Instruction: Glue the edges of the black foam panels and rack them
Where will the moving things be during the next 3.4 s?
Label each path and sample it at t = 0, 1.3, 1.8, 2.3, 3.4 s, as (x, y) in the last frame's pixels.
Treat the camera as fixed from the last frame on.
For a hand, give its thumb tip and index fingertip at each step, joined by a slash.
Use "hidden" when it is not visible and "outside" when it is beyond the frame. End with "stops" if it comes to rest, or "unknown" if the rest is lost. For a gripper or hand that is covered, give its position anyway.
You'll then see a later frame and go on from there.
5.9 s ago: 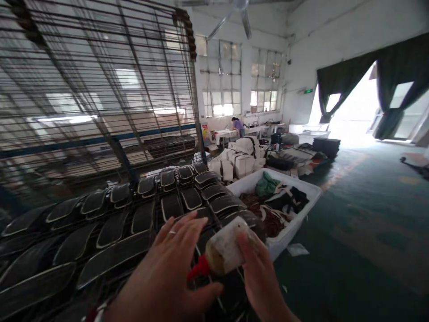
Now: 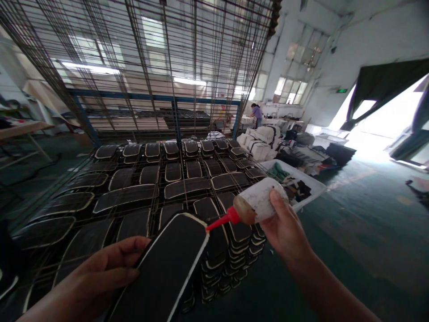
glue bottle with red nozzle: (256, 203) (238, 269) (244, 269) (261, 253) (251, 204)
black foam panel: (163, 271) (147, 293) (145, 266) (162, 233) (167, 227)
left hand: (143, 272)/(152, 249) (147, 254)/(152, 237) (130, 245)/(132, 229) (134, 241)/(129, 231) (149, 237)/(145, 226)
right hand: (272, 191)/(266, 189) (257, 273)/(241, 234) (265, 274)/(246, 233) (279, 270)/(267, 227) (263, 198)/(249, 193)

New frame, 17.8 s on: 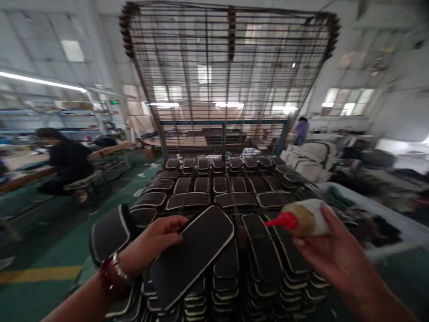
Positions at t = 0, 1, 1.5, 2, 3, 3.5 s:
glue bottle with red nozzle: (307, 218) (311, 211) (317, 223) (316, 215) (297, 244) (300, 269)
black foam panel: (193, 254) (227, 267) (221, 259) (221, 248) (219, 256) (215, 248)
left hand: (186, 241)/(196, 231) (212, 254)/(220, 253) (209, 244)/(212, 234) (209, 242)/(208, 227) (219, 232)/(217, 225) (209, 224)/(209, 218)
right hand: (315, 213)/(309, 209) (333, 201)/(321, 197) (341, 211)/(325, 210) (336, 206)/(330, 202) (316, 242)/(300, 223) (323, 275)/(301, 240)

